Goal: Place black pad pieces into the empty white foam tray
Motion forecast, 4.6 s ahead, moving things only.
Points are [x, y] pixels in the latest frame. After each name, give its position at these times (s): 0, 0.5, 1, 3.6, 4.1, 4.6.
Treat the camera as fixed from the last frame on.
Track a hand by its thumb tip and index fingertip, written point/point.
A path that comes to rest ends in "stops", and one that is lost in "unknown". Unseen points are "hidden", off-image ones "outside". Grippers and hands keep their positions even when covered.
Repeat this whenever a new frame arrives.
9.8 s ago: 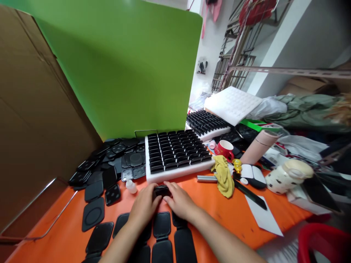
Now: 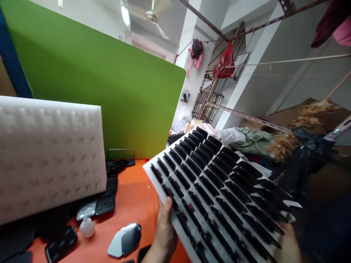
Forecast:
white foam tray filled with black pads: [219, 197] [221, 160] [187, 131] [183, 137] stops
empty white foam tray: [48, 157] [48, 157] [48, 157] [191, 179] [171, 188] [152, 195]
heap of black plastic pad parts: [101, 194] [101, 194] [101, 194] [67, 192] [59, 205] [59, 214]

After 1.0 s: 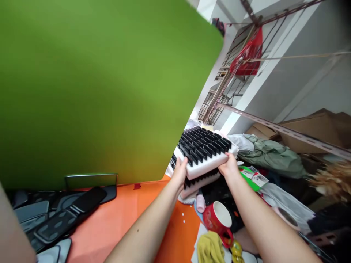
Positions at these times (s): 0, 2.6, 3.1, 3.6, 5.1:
white foam tray filled with black pads: [204, 148] [203, 158] stops
empty white foam tray: [11, 237] outside outside outside outside
heap of black plastic pad parts: [52, 219] outside outside outside outside
left hand: [186, 159]/[185, 155] [47, 258]/[59, 223] [70, 227]/[77, 208] outside/[25, 233] [28, 241]/[44, 216]
right hand: [224, 153]/[221, 149] outside unknown

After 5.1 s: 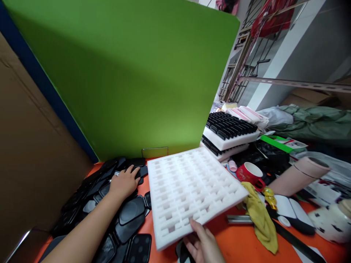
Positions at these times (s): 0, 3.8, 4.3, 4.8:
empty white foam tray: [191, 190] [186, 181] stops
heap of black plastic pad parts: [107, 205] [103, 210] stops
left hand: [139, 177]/[139, 168] outside unknown
right hand: [192, 217]/[192, 215] outside outside outside

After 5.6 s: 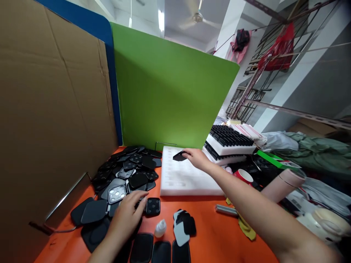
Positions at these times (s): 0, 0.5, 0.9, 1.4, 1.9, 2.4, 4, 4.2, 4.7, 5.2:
black hinged folding pad: [180, 156] [173, 144] [172, 146] [170, 159] [140, 189] [138, 188] [140, 196] stops
left hand: [146, 198]/[150, 194] [153, 207]/[157, 198] unknown
right hand: [183, 154]/[182, 156] [171, 140]/[170, 141] [170, 141]/[170, 142] [173, 150]/[171, 154] [187, 192]/[185, 186] [190, 182]/[188, 187] [194, 148]/[194, 145] [189, 154]/[190, 152] [160, 173]/[156, 167] [147, 166]/[149, 159]

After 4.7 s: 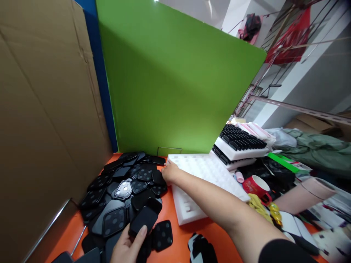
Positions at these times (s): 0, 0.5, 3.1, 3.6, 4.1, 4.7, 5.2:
black hinged folding pad: [144, 221] [145, 218] [177, 155] stops
left hand: [144, 224]/[143, 217] [144, 224]/[144, 216] [155, 236]/[155, 220] outside/[141, 251] outside outside outside
right hand: [165, 184]/[160, 177] [149, 177]/[152, 167] outside unknown

